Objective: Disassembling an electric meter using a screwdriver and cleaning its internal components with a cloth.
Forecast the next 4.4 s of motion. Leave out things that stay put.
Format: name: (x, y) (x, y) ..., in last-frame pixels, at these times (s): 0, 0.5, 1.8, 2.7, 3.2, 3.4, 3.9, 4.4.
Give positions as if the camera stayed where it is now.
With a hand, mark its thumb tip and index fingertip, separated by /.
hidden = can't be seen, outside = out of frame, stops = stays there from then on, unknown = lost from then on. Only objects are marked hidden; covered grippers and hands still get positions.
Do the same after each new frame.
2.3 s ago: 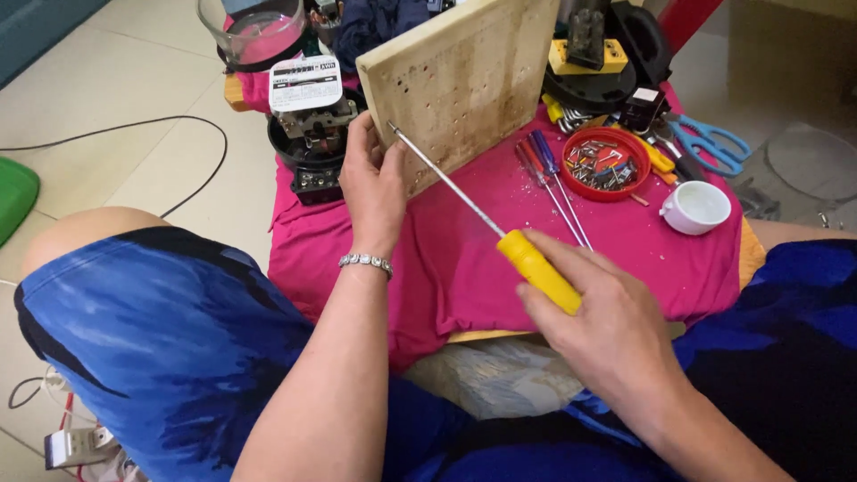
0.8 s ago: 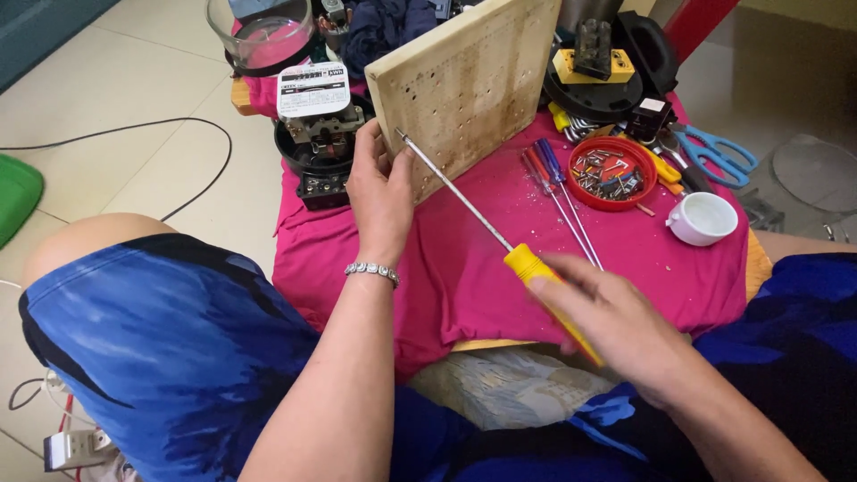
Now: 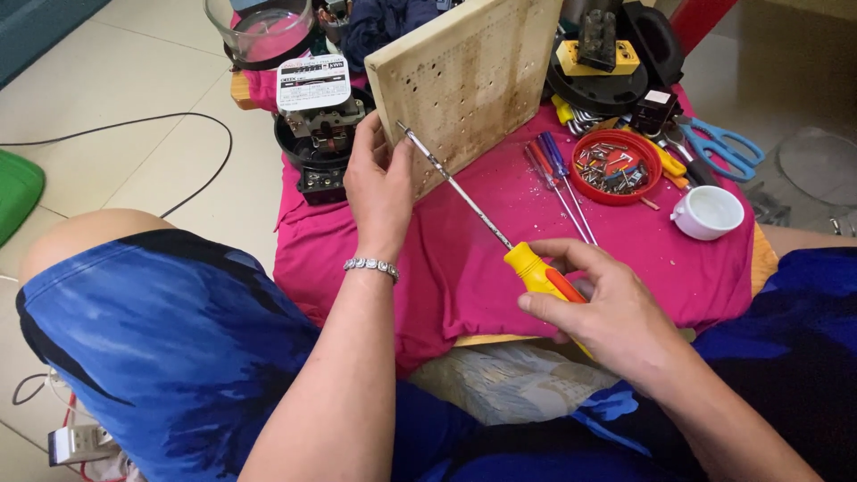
perforated cream plastic board: (469, 83) (456, 91) (442, 76) (408, 106) (403, 101) (414, 102) (513, 165) (562, 118)
large yellow-handled screwdriver: (517, 254) (530, 202) (459, 101) (663, 142) (574, 199) (567, 202) (553, 210) (536, 221)
left hand: (407, 148)/(387, 112) (397, 138)/(378, 106) (401, 157)/(377, 109) (342, 135)/(356, 135) (323, 109)/(337, 110) (318, 105)/(334, 105) (393, 136)/(412, 151) (411, 142)/(439, 149)
right hand: (528, 306)/(526, 260) (504, 242)/(507, 238) (422, 140)/(442, 120) (624, 175)/(656, 157) (572, 233)/(590, 195) (572, 217)/(590, 190) (615, 196)/(590, 180) (587, 184)/(583, 157)

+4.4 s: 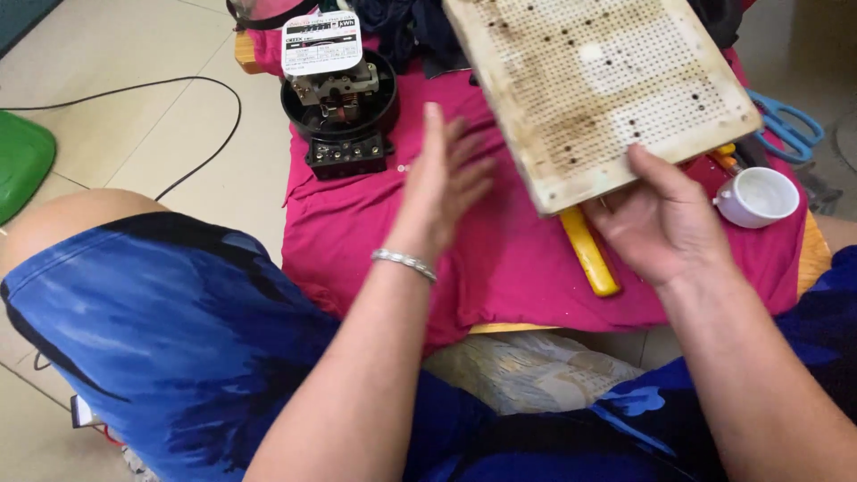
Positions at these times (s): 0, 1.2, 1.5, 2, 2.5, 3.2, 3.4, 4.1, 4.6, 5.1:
perforated cream plastic board: (603, 80) (456, 111) (455, 110) (451, 112) (452, 111) (463, 114) (478, 119) (500, 152) (507, 148) (509, 147)
large yellow-handled screwdriver: (572, 218) (572, 218) (572, 218) (572, 218) (572, 218) (627, 185) (637, 184) (597, 148) hidden hidden
bunch of thin red and blue screwdrivers: hidden (595, 155) (588, 156) (587, 137) (663, 224) (644, 153) (659, 147) (636, 207) (618, 213) (618, 218)
left hand: (427, 108)/(458, 117) (379, 98)/(379, 106) (380, 104)/(386, 107) (382, 109)/(387, 111) (383, 110)/(386, 111) (385, 112)/(390, 115) (403, 124)/(407, 125) (431, 166)/(432, 176) (432, 167)/(425, 162) (428, 165)/(430, 159)
right hand: (628, 159)/(624, 127) (623, 199)/(627, 199) (613, 195)/(594, 167) (596, 174)/(581, 132) (660, 98)/(650, 101) (618, 203)/(651, 198) (626, 199)/(663, 193) (619, 138)/(620, 126) (611, 144)/(609, 119) (603, 150)/(603, 132)

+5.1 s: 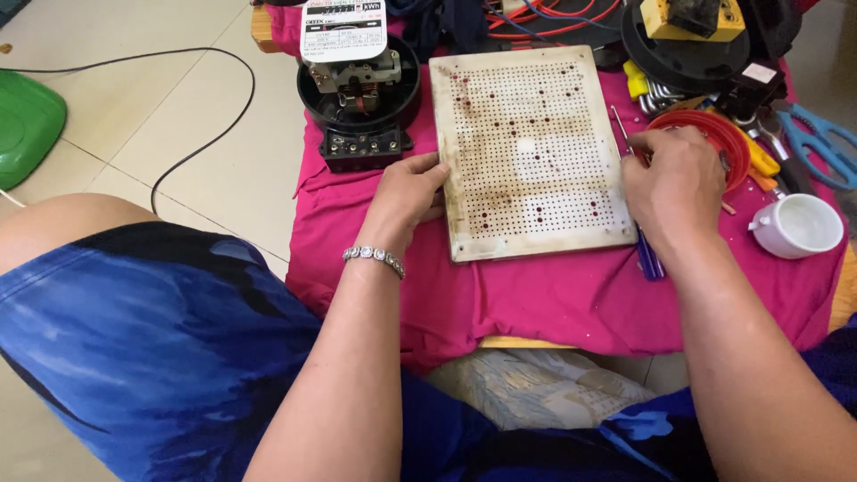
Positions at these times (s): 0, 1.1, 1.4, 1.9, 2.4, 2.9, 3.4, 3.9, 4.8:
perforated cream plastic board: (532, 153) (529, 144) (531, 145) (527, 145) (527, 146) (541, 121) (545, 108) (543, 118) (498, 137)
bunch of thin red and blue screwdrivers: (645, 241) (635, 222) stops
left hand: (443, 168)/(446, 160) (447, 161)/(426, 148) (447, 164)/(426, 149) (439, 161)/(430, 150) (434, 156)/(435, 147) (461, 135)/(470, 101) (476, 153)/(486, 84) (472, 151)/(482, 92) (444, 146)/(438, 122)
right hand: (634, 163)/(635, 142) (646, 159)/(647, 138) (643, 160)/(642, 145) (641, 163)/(637, 150) (641, 163)/(636, 152) (636, 162)/(633, 152) (636, 162)/(633, 153) (640, 164)/(634, 155) (556, 108)/(553, 90)

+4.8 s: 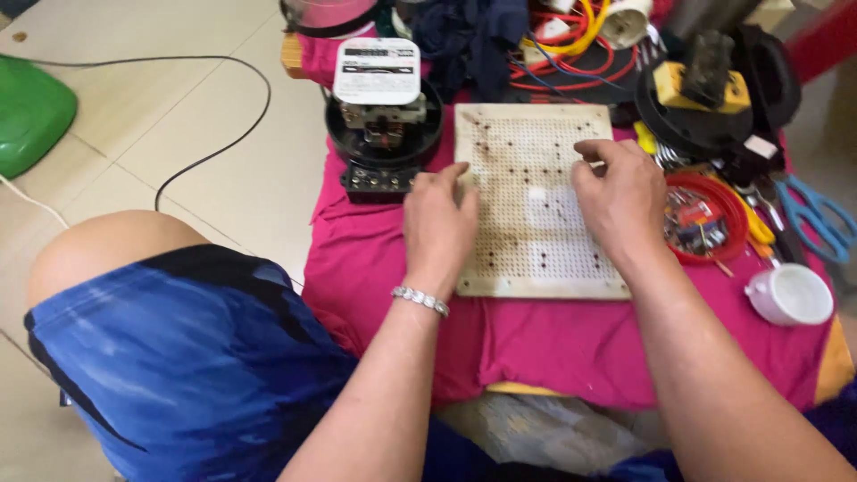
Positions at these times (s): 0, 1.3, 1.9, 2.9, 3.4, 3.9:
perforated cream plastic board: (536, 201) (531, 227) stops
dark navy cloth: (469, 43) (547, 151) (567, 246) (604, 335) (596, 315) (673, 359)
left hand: (473, 195)/(467, 171) (437, 135)/(483, 138) (552, 223)/(560, 236) (583, 289)/(560, 258) (538, 260)/(510, 229) (606, 354)/(594, 342)
right hand: (581, 170)/(578, 152) (656, 49)/(644, 117) (606, 174)/(564, 183) (712, 255)/(708, 209) (756, 259)/(764, 220) (839, 267)/(824, 255)

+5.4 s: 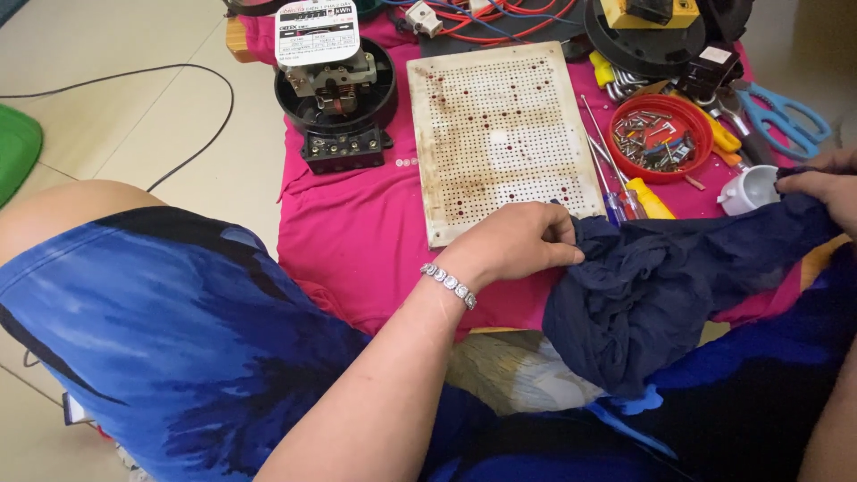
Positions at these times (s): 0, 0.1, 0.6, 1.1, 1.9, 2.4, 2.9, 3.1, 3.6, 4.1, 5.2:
perforated cream plastic board: (503, 139) (503, 139) (503, 139) (503, 139) (503, 139) (503, 139) (499, 121) (490, 117) (498, 137) (513, 132) (503, 124)
dark navy cloth: (663, 278) (663, 278) (665, 277) (665, 279) (669, 281) (625, 273) (588, 280) (582, 279) (579, 281) (574, 272) (587, 211)
left hand: (573, 260)/(562, 253) (572, 260)/(562, 253) (571, 259)/(563, 253) (573, 260)/(564, 255) (571, 263)/(563, 256) (554, 270)/(553, 261) (454, 195)/(423, 165) (455, 194)/(428, 163) (457, 206)/(433, 164) (446, 224)/(433, 169) (448, 220)/(431, 169)
right hand: (787, 183)/(797, 179) (792, 184)/(799, 177) (817, 184)/(790, 157) (805, 178)/(794, 158) (832, 154)/(810, 179) (603, 142)/(596, 100) (474, 175)/(469, 162) (482, 141)/(478, 132) (488, 108)/(488, 98) (450, 114)/(447, 107) (447, 162)/(445, 159)

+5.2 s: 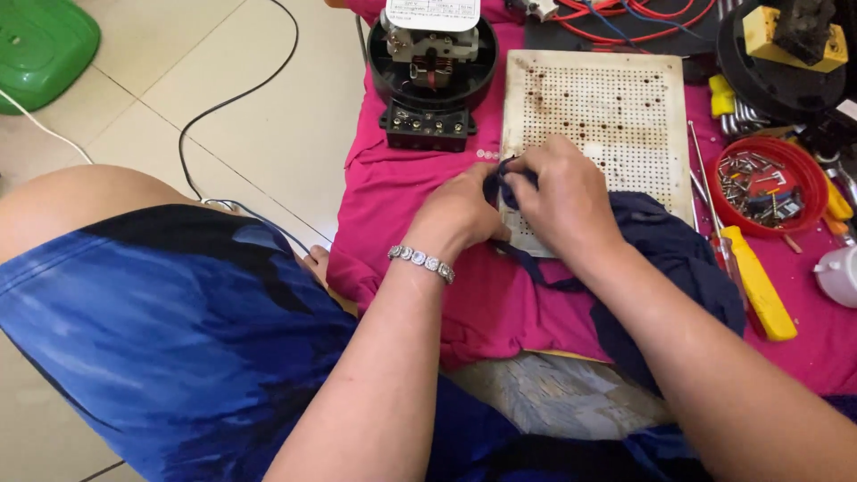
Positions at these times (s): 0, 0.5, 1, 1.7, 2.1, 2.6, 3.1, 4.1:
perforated cream plastic board: (599, 145) (604, 142) (607, 131) (606, 119) (611, 121) (613, 128) (613, 128) (615, 137)
dark navy cloth: (669, 261) (664, 247) (621, 274) (654, 207) (643, 189) (608, 279) (612, 283) (692, 258)
left hand: (504, 236)/(494, 172) (508, 234)/(498, 170) (500, 235)/(492, 165) (501, 227)/(489, 162) (499, 234)/(489, 164) (500, 234)/(492, 163) (505, 233)/(494, 170) (508, 236)/(504, 154)
right hand: (516, 170)/(514, 166) (518, 155)/(517, 147) (519, 100)/(519, 91) (510, 111)/(513, 107) (515, 109)/(518, 108) (516, 70)/(526, 68) (515, 88)/(518, 82) (538, 174)/(529, 149)

